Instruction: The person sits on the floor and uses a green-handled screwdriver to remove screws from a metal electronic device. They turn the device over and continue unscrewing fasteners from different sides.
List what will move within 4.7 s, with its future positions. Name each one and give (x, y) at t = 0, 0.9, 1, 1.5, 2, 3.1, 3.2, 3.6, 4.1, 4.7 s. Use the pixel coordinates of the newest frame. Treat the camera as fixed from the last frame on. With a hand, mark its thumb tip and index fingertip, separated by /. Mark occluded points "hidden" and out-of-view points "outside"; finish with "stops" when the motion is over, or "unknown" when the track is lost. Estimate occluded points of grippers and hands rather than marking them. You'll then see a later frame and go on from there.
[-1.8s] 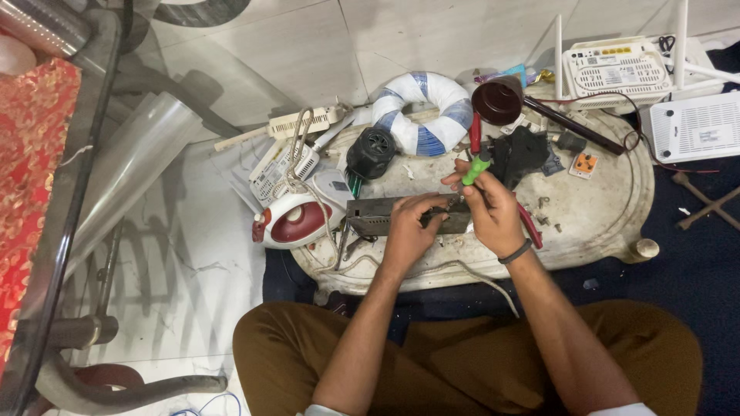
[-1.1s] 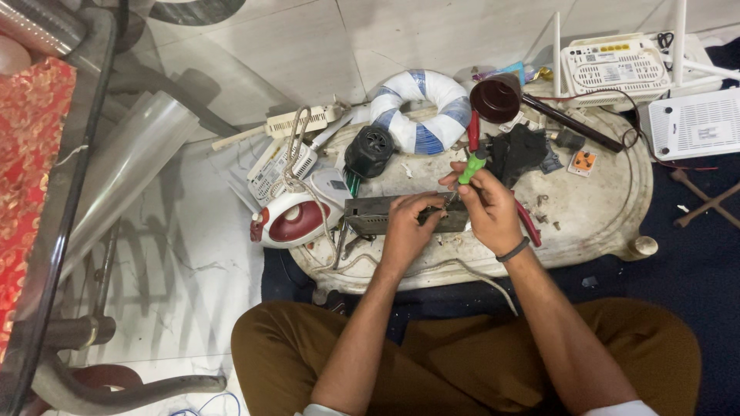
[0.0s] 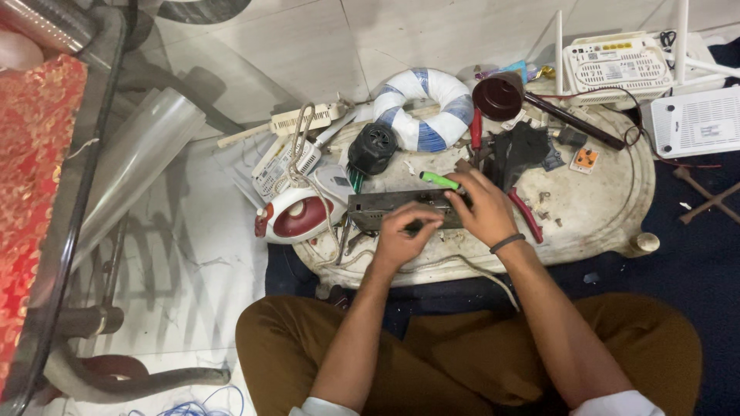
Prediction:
green-handled screwdriver: (451, 185) (479, 177) (488, 174) (533, 156) (497, 162) (470, 175) (469, 175) (472, 180) (468, 169) (485, 171)
left hand: (439, 221)/(440, 216) (446, 234)/(443, 225) (451, 234)/(455, 217) (458, 233)/(460, 202) (455, 232)/(461, 202) (451, 215)/(448, 190) (446, 198)/(442, 180) (473, 190)/(452, 157) (468, 181)/(473, 167) (474, 193)/(475, 183)
right hand: (446, 194)/(450, 177) (471, 184)/(470, 168) (479, 180)/(481, 160) (513, 167)/(524, 139) (481, 175)/(483, 160) (466, 183)/(460, 166) (465, 185)/(458, 170) (469, 190)/(459, 178) (488, 179)/(480, 165) (476, 173)/(489, 165)

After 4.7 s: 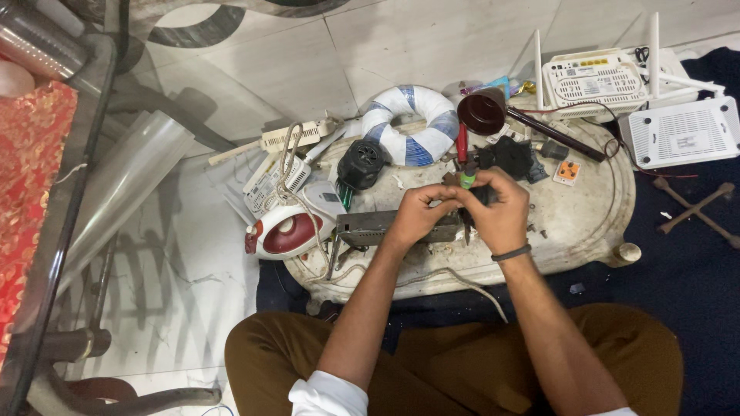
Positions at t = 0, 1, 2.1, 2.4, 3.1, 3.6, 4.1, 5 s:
right hand: (456, 187)/(469, 179) (458, 193)/(456, 161) (456, 194)/(462, 169) (461, 192)/(454, 184) (454, 197)/(458, 181) (455, 192)/(453, 177) (461, 188)/(452, 168) (455, 196)/(463, 173)

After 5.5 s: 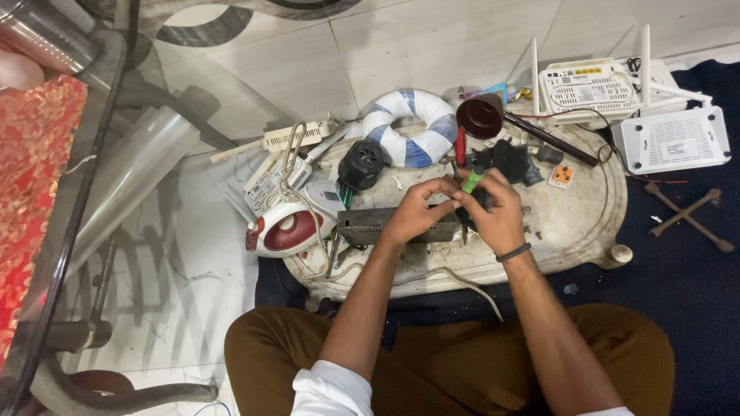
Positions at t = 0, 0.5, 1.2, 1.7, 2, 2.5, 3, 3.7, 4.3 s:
green-handled screwdriver: (468, 188) (466, 191) (490, 171) (488, 173) (476, 178) (454, 188) (450, 191) (458, 188) (451, 202)
left hand: (458, 205)/(459, 198) (461, 207)/(458, 198) (447, 202)/(457, 190) (439, 198)/(449, 189) (440, 231)/(436, 213) (427, 242)/(423, 234) (426, 244)/(425, 238) (425, 251)/(421, 246) (418, 238)/(415, 234)
right hand: (457, 195)/(461, 175) (456, 195)/(458, 181) (489, 177)/(486, 154) (484, 179)/(484, 157) (474, 184)/(472, 163) (451, 196)/(447, 176) (447, 198)/(445, 178) (454, 196)/(454, 176) (437, 210)/(442, 189)

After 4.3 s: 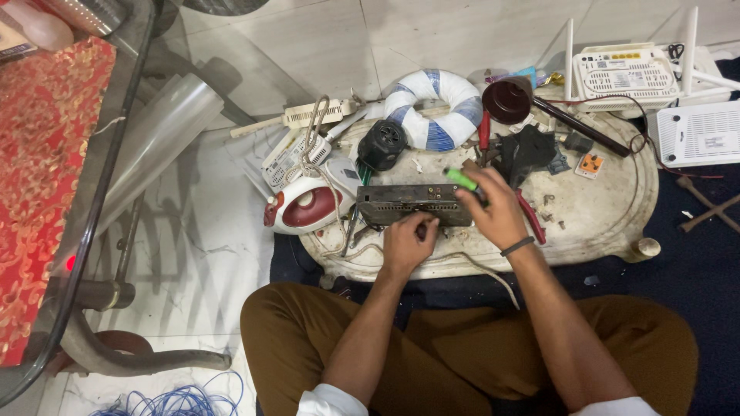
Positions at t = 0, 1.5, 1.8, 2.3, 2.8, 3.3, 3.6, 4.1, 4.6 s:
green-handled screwdriver: (472, 186) (491, 182) (467, 183) (457, 172) (456, 173) (456, 171) (440, 176) (419, 181) (411, 195)
dark metal electronic device: (416, 206) (439, 204) (454, 202) (457, 207) (456, 205) (456, 205) (457, 206) (452, 207) (451, 209)
left hand: (435, 222)/(432, 218) (409, 217)/(390, 183) (415, 221)/(398, 187) (409, 211)/(407, 193) (407, 210)/(406, 193) (407, 211)/(405, 193) (406, 210)/(405, 194) (401, 209)/(401, 188) (410, 197)/(412, 187)
right hand: (457, 194)/(463, 172) (478, 182)/(477, 169) (455, 187)/(453, 182) (448, 177)/(443, 173) (445, 178)/(442, 173) (446, 174)/(441, 170) (428, 180)/(428, 175) (410, 190)/(409, 182) (401, 203)/(403, 189)

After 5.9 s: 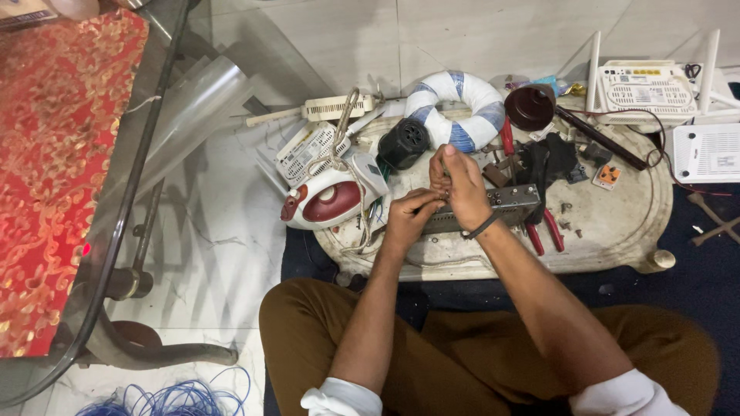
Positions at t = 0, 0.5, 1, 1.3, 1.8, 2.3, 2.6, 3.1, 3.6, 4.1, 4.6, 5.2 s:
right hand: (451, 147)/(440, 175) (440, 155)/(436, 172) (435, 185)/(435, 163) (436, 191)/(432, 162) (443, 185)/(433, 170) (433, 191)/(437, 175) (433, 186)/(425, 166) (438, 185)/(432, 169) (437, 191)/(444, 166) (431, 189)/(434, 173) (434, 185)/(426, 157) (438, 180)/(427, 158)

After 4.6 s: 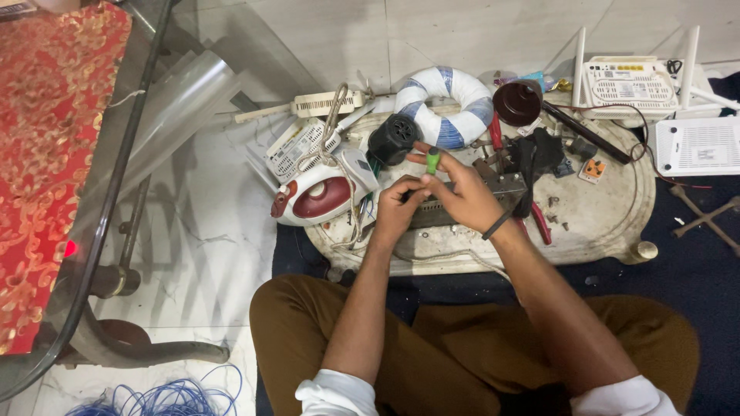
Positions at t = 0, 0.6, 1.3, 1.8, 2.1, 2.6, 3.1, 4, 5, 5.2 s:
green-handled screwdriver: (431, 170) (433, 170) (436, 165) (440, 164) (452, 161) (495, 163) (526, 177) (532, 177) (528, 180) (535, 179)
dark metal electronic device: (462, 201) (462, 201) (461, 201) (462, 200) (461, 200) (460, 201) (463, 197) (459, 198) (453, 179) (453, 178)
left hand: (429, 193)/(429, 187) (427, 193)/(430, 186) (426, 193)/(428, 186) (421, 192)/(428, 187) (420, 192)/(428, 186) (427, 195)/(434, 189) (470, 223)/(464, 206) (470, 241)/(472, 234) (439, 198)/(434, 185) (411, 188)/(390, 174)
right hand: (425, 178)/(417, 151) (429, 173)/(418, 151) (433, 170)/(426, 147) (434, 173)/(433, 149) (446, 167)/(444, 146) (489, 167)/(491, 150) (523, 179)/(524, 169) (529, 179)/(532, 168) (524, 180)/(523, 171) (529, 178)/(525, 170)

